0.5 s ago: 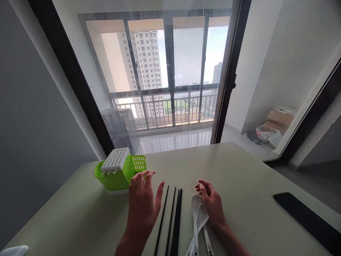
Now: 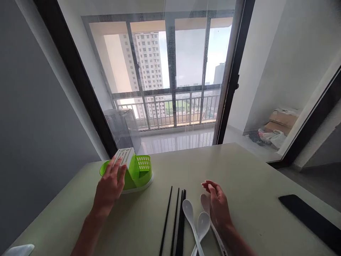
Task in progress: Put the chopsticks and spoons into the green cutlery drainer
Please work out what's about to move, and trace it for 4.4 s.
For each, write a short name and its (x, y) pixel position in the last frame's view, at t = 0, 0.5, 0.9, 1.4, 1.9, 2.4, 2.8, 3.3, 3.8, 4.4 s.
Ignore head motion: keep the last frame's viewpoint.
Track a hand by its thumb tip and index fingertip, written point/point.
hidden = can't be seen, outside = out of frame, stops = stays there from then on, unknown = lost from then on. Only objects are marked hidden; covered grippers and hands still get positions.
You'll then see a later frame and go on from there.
green cutlery drainer: (127, 173) (172, 162) (186, 163) (185, 167) stops
left hand: (124, 166)/(122, 158) (184, 161)/(180, 150) (198, 167)/(195, 155) (154, 188)/(159, 192) (149, 204)/(152, 211) stops
right hand: (210, 184)/(206, 183) (208, 185)/(203, 185) (209, 185)/(203, 184) (208, 185)/(203, 186) (207, 186)/(202, 187) (209, 186)/(207, 178) (204, 185)/(203, 172) stops

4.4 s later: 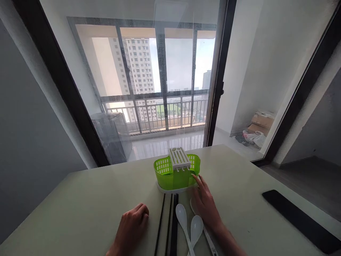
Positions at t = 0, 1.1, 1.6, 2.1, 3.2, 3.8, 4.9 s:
pair of black chopsticks: (165, 224) (164, 228) (160, 233) (159, 240) (160, 230) (158, 234) (150, 232)
left hand: (143, 214)/(146, 220) (169, 226)/(158, 231) (159, 228)/(157, 228) (158, 232)/(155, 232) (158, 225)/(156, 229) (157, 226)/(155, 231) (150, 224)/(151, 220)
right hand: (195, 188)/(193, 176) (204, 191)/(202, 189) (204, 191)/(202, 189) (202, 191)/(200, 189) (200, 191)/(197, 189) stops

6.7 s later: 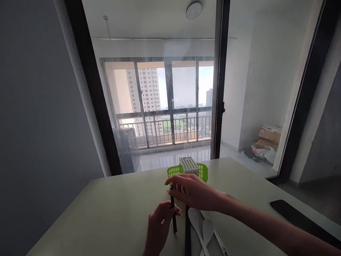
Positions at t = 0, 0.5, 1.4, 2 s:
pair of black chopsticks: (173, 208) (175, 211) (179, 176) (178, 169)
left hand: (174, 207)/(174, 208) (177, 211)/(179, 212) (184, 234)/(185, 233) (184, 234)/(185, 233)
right hand: (168, 193)/(164, 188) (172, 190)/(172, 194) (180, 152)/(184, 155) (174, 151)/(174, 151)

